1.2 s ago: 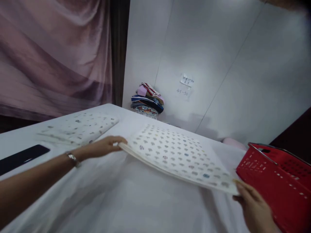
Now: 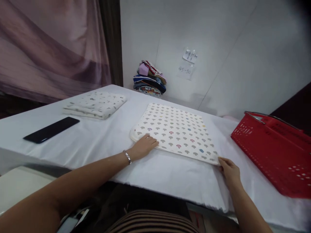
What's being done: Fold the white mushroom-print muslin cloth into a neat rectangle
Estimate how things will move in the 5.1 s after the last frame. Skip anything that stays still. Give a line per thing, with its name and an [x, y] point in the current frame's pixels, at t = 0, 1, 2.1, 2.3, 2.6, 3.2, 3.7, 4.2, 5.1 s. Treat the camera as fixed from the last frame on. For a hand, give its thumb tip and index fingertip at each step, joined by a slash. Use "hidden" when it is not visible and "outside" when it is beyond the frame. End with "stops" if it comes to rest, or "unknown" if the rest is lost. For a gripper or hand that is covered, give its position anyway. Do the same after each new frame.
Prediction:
left hand: [153, 144]/[158, 145] [165, 143]/[166, 143] [166, 144]/[170, 145] [166, 145]/[169, 146] [166, 145]/[170, 146] [167, 145]/[167, 146] [168, 147]/[168, 148] [168, 148]/[167, 152] [169, 153]/[168, 151]
right hand: [218, 159]/[219, 158] [181, 150]/[176, 144] [183, 149]/[177, 147] [182, 149]/[176, 147] [182, 149]/[177, 148] [181, 149]/[176, 149] [179, 151]/[176, 151] [179, 153]/[175, 155] [176, 156]/[173, 153]

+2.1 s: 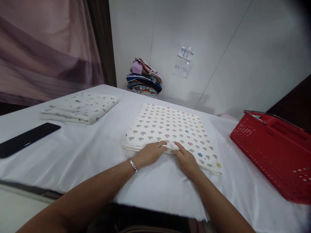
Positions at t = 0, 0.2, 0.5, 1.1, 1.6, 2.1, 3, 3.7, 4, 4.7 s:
left hand: [161, 151]/[166, 151] [161, 151]/[164, 152] [161, 152]/[166, 152] [163, 151]/[163, 153] [164, 154]/[164, 155] [163, 156]/[162, 160] [164, 161]/[163, 159] [163, 160]/[162, 160] [162, 159]/[162, 158] [161, 159]/[163, 159]
right hand: [181, 156]/[174, 153] [180, 156]/[173, 153] [180, 155]/[174, 154] [178, 155]/[173, 155] [176, 158]/[173, 158] [176, 160]/[172, 162] [173, 164]/[169, 160] [174, 159]/[170, 160] [174, 159]/[171, 160] [176, 159]/[172, 160]

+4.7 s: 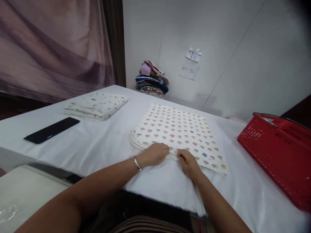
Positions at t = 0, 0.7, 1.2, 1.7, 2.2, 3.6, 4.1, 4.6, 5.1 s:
right hand: [180, 156]/[177, 157] [178, 158]/[174, 155] [180, 158]/[174, 156] [180, 157]/[176, 158] [180, 159]/[175, 158] [181, 156]/[176, 156] [178, 158]/[175, 156] [180, 159]/[175, 157] [172, 157]/[170, 158]

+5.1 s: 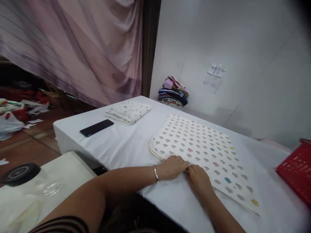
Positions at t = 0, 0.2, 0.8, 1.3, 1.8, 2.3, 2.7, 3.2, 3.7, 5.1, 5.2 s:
white mushroom-print muslin cloth: [198, 146] [200, 146] [198, 145] [200, 145] [199, 144] [200, 144] [199, 144] [197, 144] [196, 144] [192, 137] [192, 137]
left hand: [182, 167]/[184, 167] [174, 159]/[175, 160] [144, 144]/[142, 148] [153, 142]/[148, 148] [153, 142]/[152, 145] [153, 140]/[149, 141] [149, 147]/[153, 146] [148, 146]/[153, 148] [147, 147]/[150, 149] [186, 167]/[186, 168] [187, 168]/[187, 169]
right hand: [190, 171]/[187, 172] [190, 173]/[188, 174] [187, 174]/[185, 171] [187, 175]/[183, 169] [187, 174]/[183, 169] [187, 175]/[183, 170] [187, 175]/[183, 170] [187, 175]/[183, 170] [187, 174]/[183, 169] [250, 194]/[252, 203] [249, 194]/[253, 203]

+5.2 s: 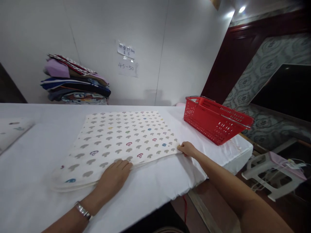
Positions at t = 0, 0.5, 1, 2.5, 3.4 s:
left hand: [130, 170]/[132, 170] [130, 170]/[132, 169] [127, 169]/[132, 168] [129, 162]/[130, 159] [124, 148]/[126, 150]
right hand: [178, 147]/[181, 151] [178, 145]/[180, 148] [177, 147]/[181, 150] [184, 151]/[180, 144] [170, 132]/[171, 135]

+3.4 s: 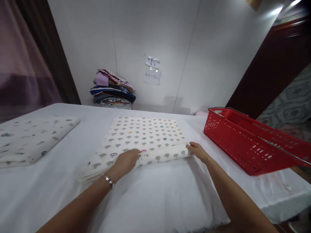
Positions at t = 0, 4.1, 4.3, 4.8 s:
white mushroom-print muslin cloth: [142, 138] [148, 144] [148, 143] [145, 141]
left hand: [139, 155]/[140, 157] [142, 183]/[144, 184] [140, 181]/[142, 181] [141, 178]/[144, 177]
right hand: [186, 146]/[187, 148] [171, 184]/[163, 172] [167, 173]/[167, 177] [194, 170]/[189, 169]

